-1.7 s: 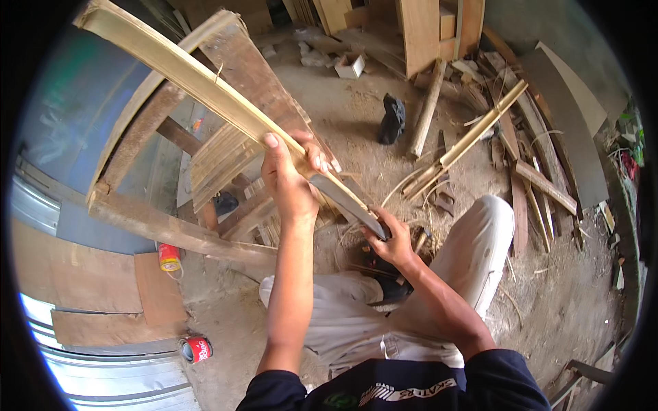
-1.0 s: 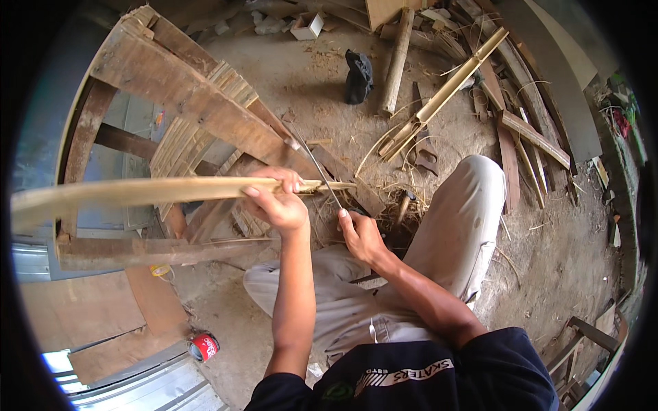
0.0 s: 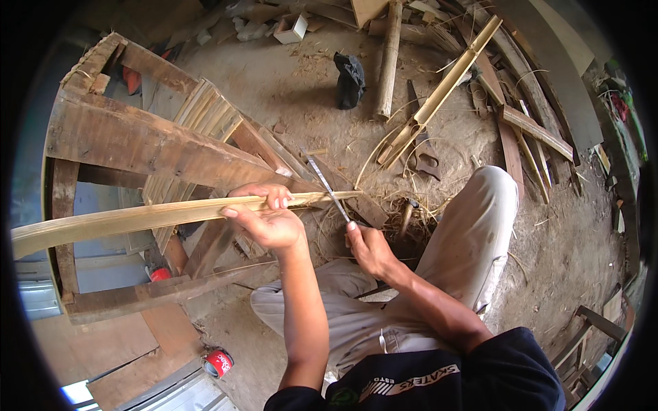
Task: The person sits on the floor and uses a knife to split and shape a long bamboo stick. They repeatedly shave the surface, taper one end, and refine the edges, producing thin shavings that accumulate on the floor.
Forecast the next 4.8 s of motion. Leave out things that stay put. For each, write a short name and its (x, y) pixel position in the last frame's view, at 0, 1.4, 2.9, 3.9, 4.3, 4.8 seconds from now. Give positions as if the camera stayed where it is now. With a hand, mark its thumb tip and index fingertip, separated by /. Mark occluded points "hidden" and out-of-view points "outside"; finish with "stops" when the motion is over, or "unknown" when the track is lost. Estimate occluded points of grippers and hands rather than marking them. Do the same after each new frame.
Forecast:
long split bamboo strip: (206, 210) (201, 219) (196, 215) (273, 119) (257, 93) (145, 215)
machete with wooden handle: (335, 199) (360, 203) (371, 213) (370, 206) (366, 198) (363, 205)
left hand: (215, 216)/(258, 194) (217, 226)/(256, 202) (228, 221)/(266, 201) (269, 185)/(324, 157) (295, 176)/(307, 159) (154, 238)/(187, 209)
right hand: (351, 225)/(355, 247) (369, 218)/(371, 234) (374, 220)/(377, 237) (370, 220)/(379, 237) (365, 216)/(374, 233) (363, 219)/(373, 234)

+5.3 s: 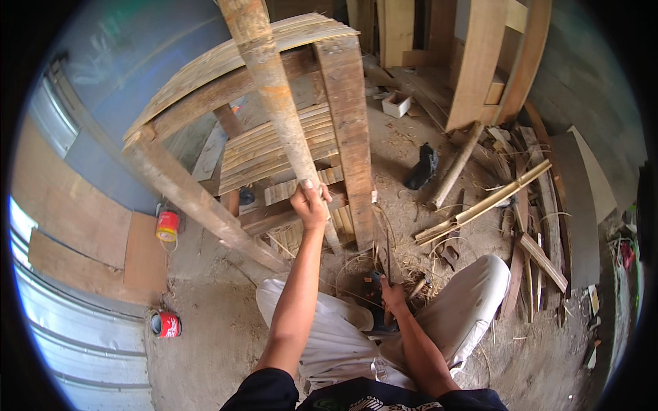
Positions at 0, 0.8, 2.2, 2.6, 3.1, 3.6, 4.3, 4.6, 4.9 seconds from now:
long split bamboo strip: (296, 149) (305, 127) (336, 148) (393, 146) (423, 174) (452, 192) (396, 198) (405, 189) (437, 175)
machete with wooden handle: (389, 262) (380, 262) (403, 242) (417, 232) (444, 231) (455, 235) (454, 227) (451, 197) (452, 186)
left hand: (305, 181)/(322, 188) (313, 174)/(325, 183) (337, 159)/(347, 140) (404, 154)/(398, 147) (380, 245)/(388, 251) (383, 284)/(382, 298) (367, 274)/(374, 301) (366, 287)/(373, 311) (375, 301)/(372, 316)
right hand: (383, 276)/(381, 291) (377, 278)/(375, 282) (376, 277)/(381, 275) (380, 277)/(384, 273) (403, 265)/(406, 268) (430, 249)/(424, 256) (432, 246)/(424, 255) (417, 224)/(418, 228) (422, 209)/(420, 213)

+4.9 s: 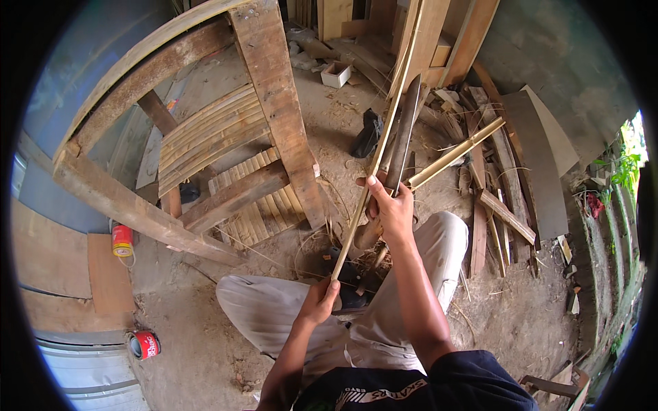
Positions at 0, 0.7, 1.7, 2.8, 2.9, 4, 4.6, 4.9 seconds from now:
long split bamboo strip: (383, 139) (377, 171) (379, 195) (380, 197) (381, 198) (384, 174) (373, 188) (373, 194)
machete with wooden handle: (401, 149) (422, 169) (395, 162) (397, 186) (398, 187) (513, 146) (333, 227) (331, 234)
left hand: (336, 281)/(337, 297) (365, 219)/(363, 229) (358, 251)/(353, 256) (343, 270)/(340, 277) (343, 271)/(340, 278) (305, 291)/(315, 293) (341, 235)/(347, 251) (350, 230)/(352, 239)
right hand: (370, 177)/(369, 181) (405, 203)/(410, 195) (413, 191)/(416, 188) (441, 180)/(443, 181) (442, 180)/(445, 180) (493, 148)/(489, 155) (377, 243)/(383, 231) (382, 236)/(386, 224)

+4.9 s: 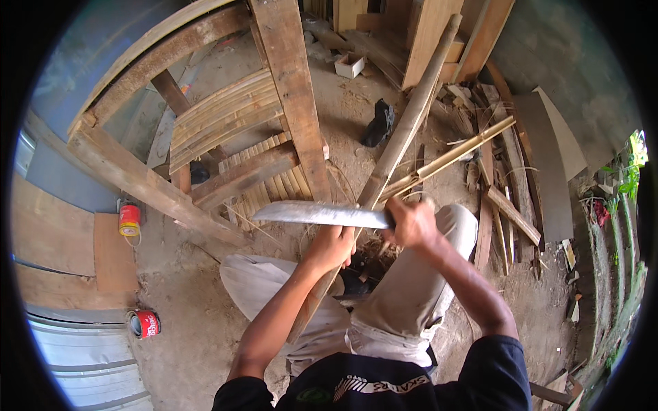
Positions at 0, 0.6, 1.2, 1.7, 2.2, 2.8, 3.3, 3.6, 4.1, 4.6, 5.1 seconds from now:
long split bamboo strip: (380, 177) (383, 178) (383, 178) (388, 177) (386, 184) (390, 185) (384, 191) (392, 190) (399, 178) (406, 183) (411, 163)
machete with wooden handle: (337, 216) (363, 174) (360, 177) (374, 175) (390, 154) (365, 204) (389, 149) (416, 141) (441, 128) (487, 118) (494, 126)
left hand: (356, 211)/(358, 221) (364, 206)/(368, 224) (366, 212)/(368, 233) (367, 210)/(369, 227) (365, 216)/(366, 235) (367, 214)/(368, 234) (367, 216)/(368, 237) (368, 226)/(367, 245) (353, 268)/(347, 258) (319, 285)/(323, 271) (323, 279)/(317, 269)
right hand: (388, 220)/(393, 209) (402, 202)/(409, 189) (402, 205)/(406, 195) (412, 203)/(414, 194) (412, 192)/(419, 186) (407, 209)/(412, 202) (411, 197)/(417, 195) (432, 182)/(435, 183) (459, 164)/(463, 163) (485, 153)/(489, 159) (486, 154)/(483, 169)

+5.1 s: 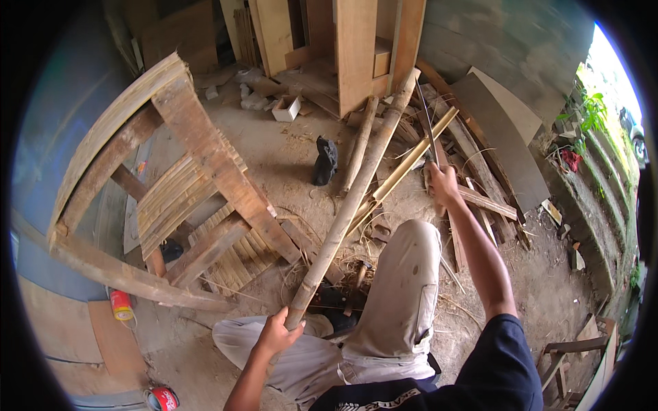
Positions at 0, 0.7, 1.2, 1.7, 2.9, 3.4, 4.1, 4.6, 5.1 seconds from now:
long split bamboo strip: (356, 195) (371, 117) (345, 108) (233, 128) (229, 225) (234, 232) (242, 231) (232, 239) (242, 236)
machete with wooden handle: (429, 128) (448, 55) (372, 28) (325, 49) (266, 224) (252, 220) (276, 211) (271, 231) (251, 249)
left hand: (304, 326)/(296, 318) (292, 270)/(280, 264) (218, 31)/(239, 22) unknown
right hand: (429, 159)/(430, 174) (409, 71)/(414, 84) (345, 109)/(360, 113) (293, 133)/(298, 131) (277, 253)/(282, 264) (275, 238)/(285, 257) (286, 240)/(298, 259) (284, 257)/(296, 273) (291, 274)/(302, 283)

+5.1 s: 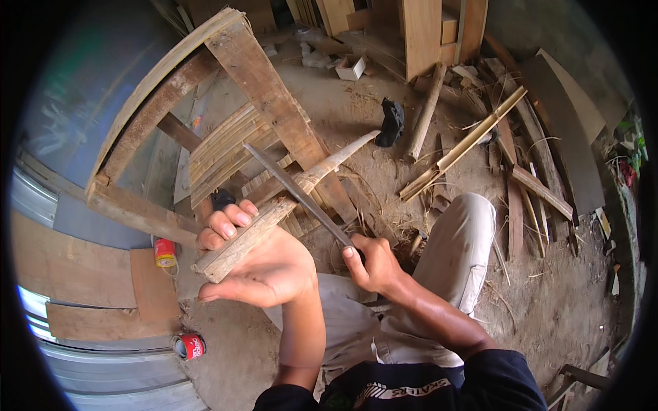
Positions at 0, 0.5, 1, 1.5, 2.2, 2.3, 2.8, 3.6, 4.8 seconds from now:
long split bamboo strip: (303, 185) (312, 181) (303, 186) (272, 217) (320, 212) (322, 210) (323, 209) (349, 245) (361, 107)
machete with wooden handle: (308, 202) (361, 186) (392, 172) (415, 213) (386, 181) (386, 179) (382, 183) (378, 184) (467, 178)
left hand: (198, 307)/(217, 243) (200, 308)/(229, 243) (187, 297)/(221, 252) (220, 315)/(255, 266) (250, 352)/(276, 300) (251, 351)/(276, 301) (254, 355)/(279, 302) (276, 352)/(320, 334) (370, 129)/(369, 134)
right hand: (348, 234)/(357, 244) (371, 214)/(377, 239) (417, 181)/(386, 197) (409, 232)/(406, 242) (418, 224)/(385, 205) (418, 231)/(384, 203) (406, 265)/(380, 208) (374, 199)/(373, 201) (427, 222)/(448, 203)

